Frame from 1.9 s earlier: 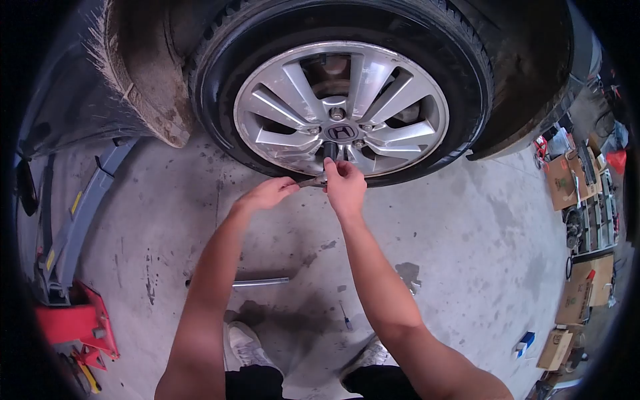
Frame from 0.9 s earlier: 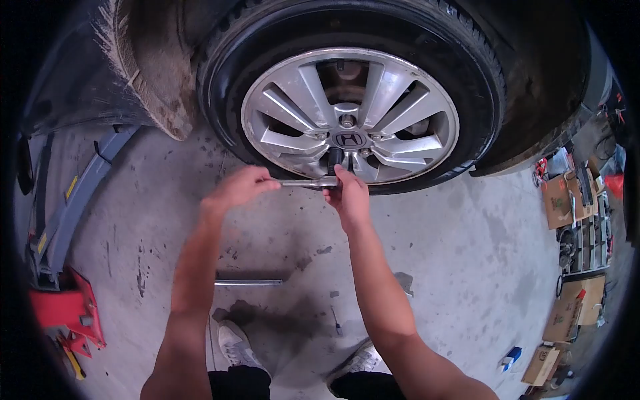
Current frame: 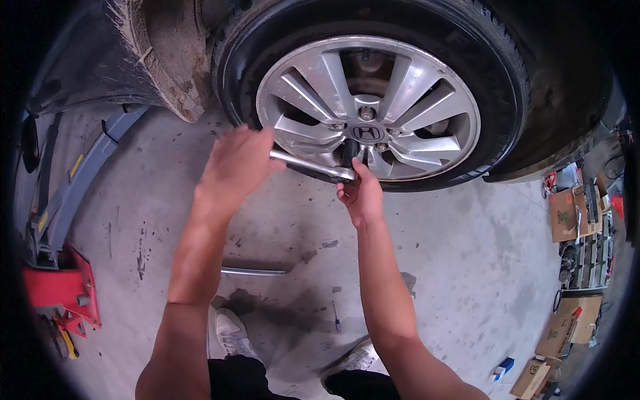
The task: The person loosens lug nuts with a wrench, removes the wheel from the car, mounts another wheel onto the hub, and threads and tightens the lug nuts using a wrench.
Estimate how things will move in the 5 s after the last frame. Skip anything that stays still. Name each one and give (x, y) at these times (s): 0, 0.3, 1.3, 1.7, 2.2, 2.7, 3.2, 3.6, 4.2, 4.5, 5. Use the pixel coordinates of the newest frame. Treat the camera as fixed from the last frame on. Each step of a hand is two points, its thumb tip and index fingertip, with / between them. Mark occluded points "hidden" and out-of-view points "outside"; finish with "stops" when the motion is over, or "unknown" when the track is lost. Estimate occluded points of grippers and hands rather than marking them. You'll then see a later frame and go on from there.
chrome ratchet wrench with black socket: (302, 164) (304, 170) (325, 181) (313, 159) (329, 183) (304, 167) (303, 162) (312, 169) (315, 157) (307, 184) (358, 178)
left hand: (282, 169)/(267, 154) (281, 170)/(272, 163) (314, 191)/(309, 184) (308, 160)/(296, 141) (321, 192)/(317, 192) (292, 170)/(284, 157) (296, 166)/(283, 157) (297, 171)/(291, 169) (317, 159)/(304, 144) (282, 181)/(271, 171) (335, 180)/(332, 179)
right hand: (356, 159)/(346, 168) (353, 158)/(342, 169) (349, 159)/(345, 168) (358, 161)/(345, 164) (352, 155)/(350, 165) (358, 160)/(348, 169) (356, 160)/(346, 169) (351, 155)/(345, 173) (356, 157)/(342, 166) (340, 173)/(333, 181) (403, 158)/(400, 164)

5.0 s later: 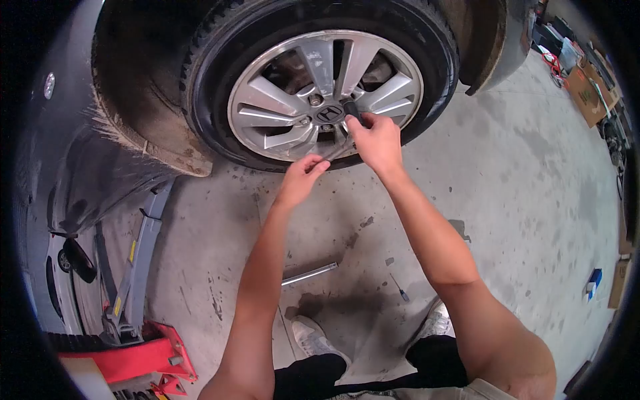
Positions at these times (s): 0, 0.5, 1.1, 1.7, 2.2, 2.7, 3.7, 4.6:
chrome ratchet wrench with black socket: (337, 152) (347, 155) (352, 153) (340, 146) (307, 139) (306, 135) (305, 132) (319, 147)
left hand: (325, 164)/(325, 165) (348, 161)/(348, 160) (355, 162)/(356, 162) (333, 158)/(327, 161) (296, 147)/(282, 141) (296, 143)/(277, 140) (304, 129)/(284, 119) (310, 157)/(308, 152)
right hand: (353, 116)/(362, 123) (344, 120)/(360, 125) (345, 113)/(358, 117) (343, 107)/(364, 107) (350, 103)/(343, 111) (349, 110)/(349, 120) (361, 110)/(355, 118) (344, 111)/(342, 122)

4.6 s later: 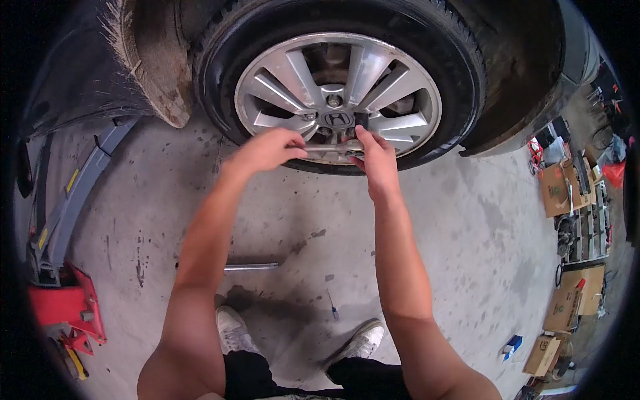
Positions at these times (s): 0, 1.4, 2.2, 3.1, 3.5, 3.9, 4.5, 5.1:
chrome ratchet wrench with black socket: (318, 148) (308, 137) (319, 158) (316, 146) (319, 114) (329, 155) (309, 132) (323, 110)
left hand: (303, 155)/(301, 148) (292, 134)/(271, 119) (266, 154)/(275, 171) (255, 135)/(267, 138) (286, 83)/(285, 89) (283, 159)/(289, 161) (266, 114)/(266, 111) (300, 82)/(295, 76)

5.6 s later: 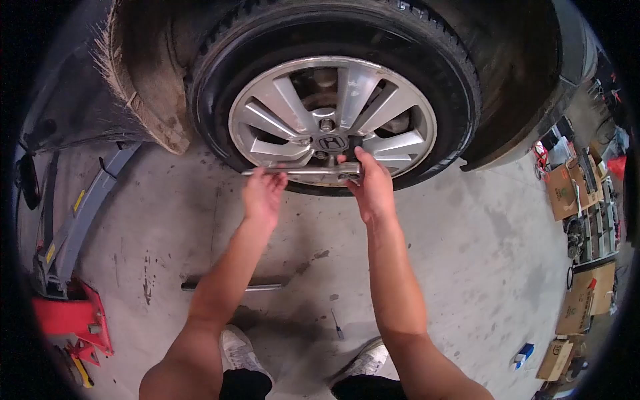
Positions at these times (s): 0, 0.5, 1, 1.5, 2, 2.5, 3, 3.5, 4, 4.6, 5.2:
chrome ratchet wrench with black socket: (310, 171) (335, 118) (302, 164) (298, 149) (309, 196) (320, 198) (322, 170) (314, 192) (353, 160) (311, 190) (304, 183)
left hand: (262, 164)/(269, 164) (337, 94)/(322, 92) (252, 148)/(259, 152) (255, 121)/(256, 124) (272, 192)/(281, 196) (292, 197)/(300, 199) (308, 152)/(303, 149) (274, 181)/(283, 185) (323, 169)/(310, 144) (286, 180)/(293, 188) (284, 175)/(289, 182)
right hand: (361, 149)/(351, 152) (365, 148)/(353, 152) (360, 148)/(351, 151) (364, 149)/(352, 153) (347, 169)/(341, 177) (352, 165)/(342, 170) (357, 162)/(342, 167) (344, 168)/(340, 175) (355, 169)/(345, 170) (347, 166)/(344, 174) (346, 166)/(345, 174)

